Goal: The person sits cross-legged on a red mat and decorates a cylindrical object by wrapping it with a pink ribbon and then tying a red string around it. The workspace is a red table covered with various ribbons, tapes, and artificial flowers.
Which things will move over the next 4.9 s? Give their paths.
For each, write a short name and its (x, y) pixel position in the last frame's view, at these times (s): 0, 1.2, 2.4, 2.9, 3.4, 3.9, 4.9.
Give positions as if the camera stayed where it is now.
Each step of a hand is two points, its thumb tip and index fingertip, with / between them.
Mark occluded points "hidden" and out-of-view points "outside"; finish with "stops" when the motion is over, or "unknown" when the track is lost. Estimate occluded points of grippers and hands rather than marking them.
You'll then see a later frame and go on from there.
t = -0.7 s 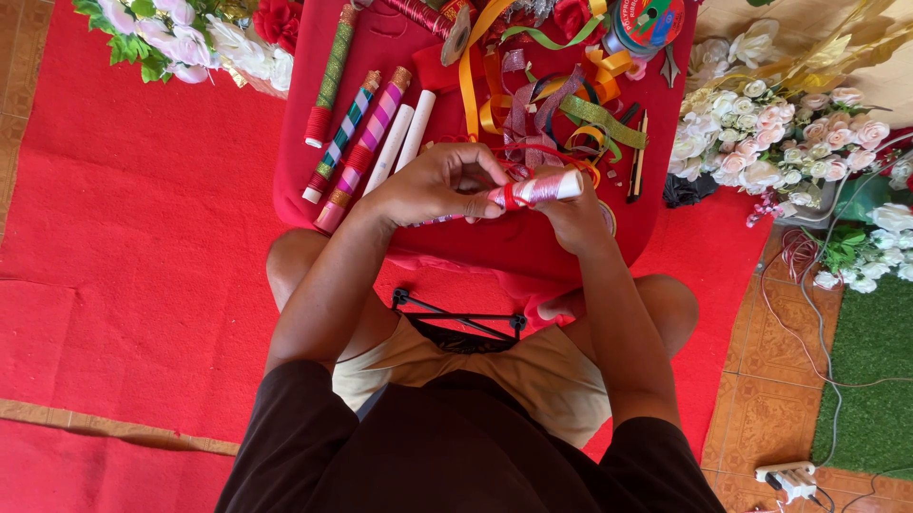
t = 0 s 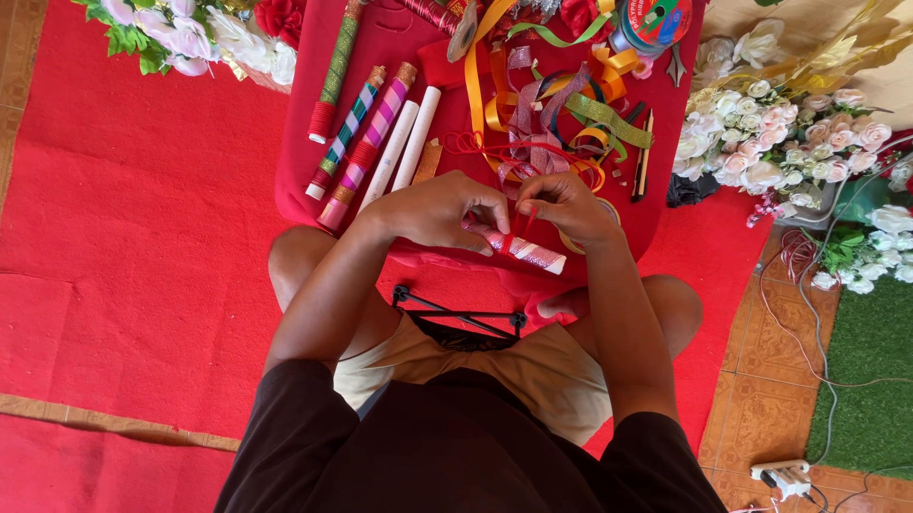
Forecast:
white tube wrapped in pink ribbon: (484, 232) (474, 178) (478, 162) (494, 169) (504, 195) (491, 238) (477, 204)
thin red string: (526, 218) (521, 152) (520, 161) (520, 162) (529, 171) (535, 219) (511, 184)
left hand: (491, 254)/(506, 232) (480, 190)/(491, 176) (495, 174)/(495, 148) (511, 177)/(507, 149) (509, 209)/(515, 180) (495, 262)/(514, 234) (485, 217)/(496, 202)
right hand: (517, 210)/(519, 210) (507, 189)/(503, 182) (518, 172)/(514, 169) (530, 171)/(525, 168) (536, 190)/(536, 189) (521, 216)/(525, 213) (517, 197)/(520, 194)

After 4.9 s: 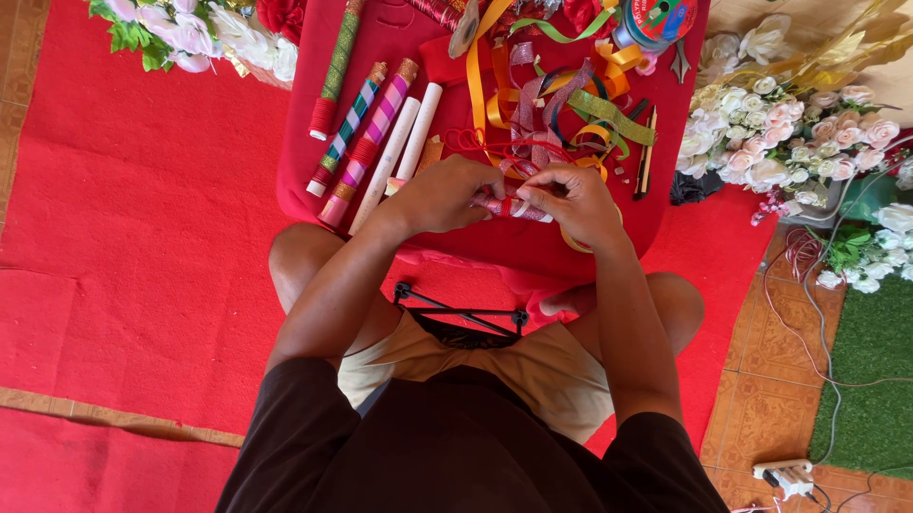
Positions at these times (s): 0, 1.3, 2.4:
white tube wrapped in pink ribbon: (479, 202) (497, 160) (495, 243)
thin red string: (514, 182) (526, 159) (537, 225)
left hand: (487, 216)/(498, 200) (513, 169)/(507, 142) (497, 266)/(516, 241)
right hand: (520, 196)/(523, 193) (535, 161)/(529, 156) (524, 230)/(526, 228)

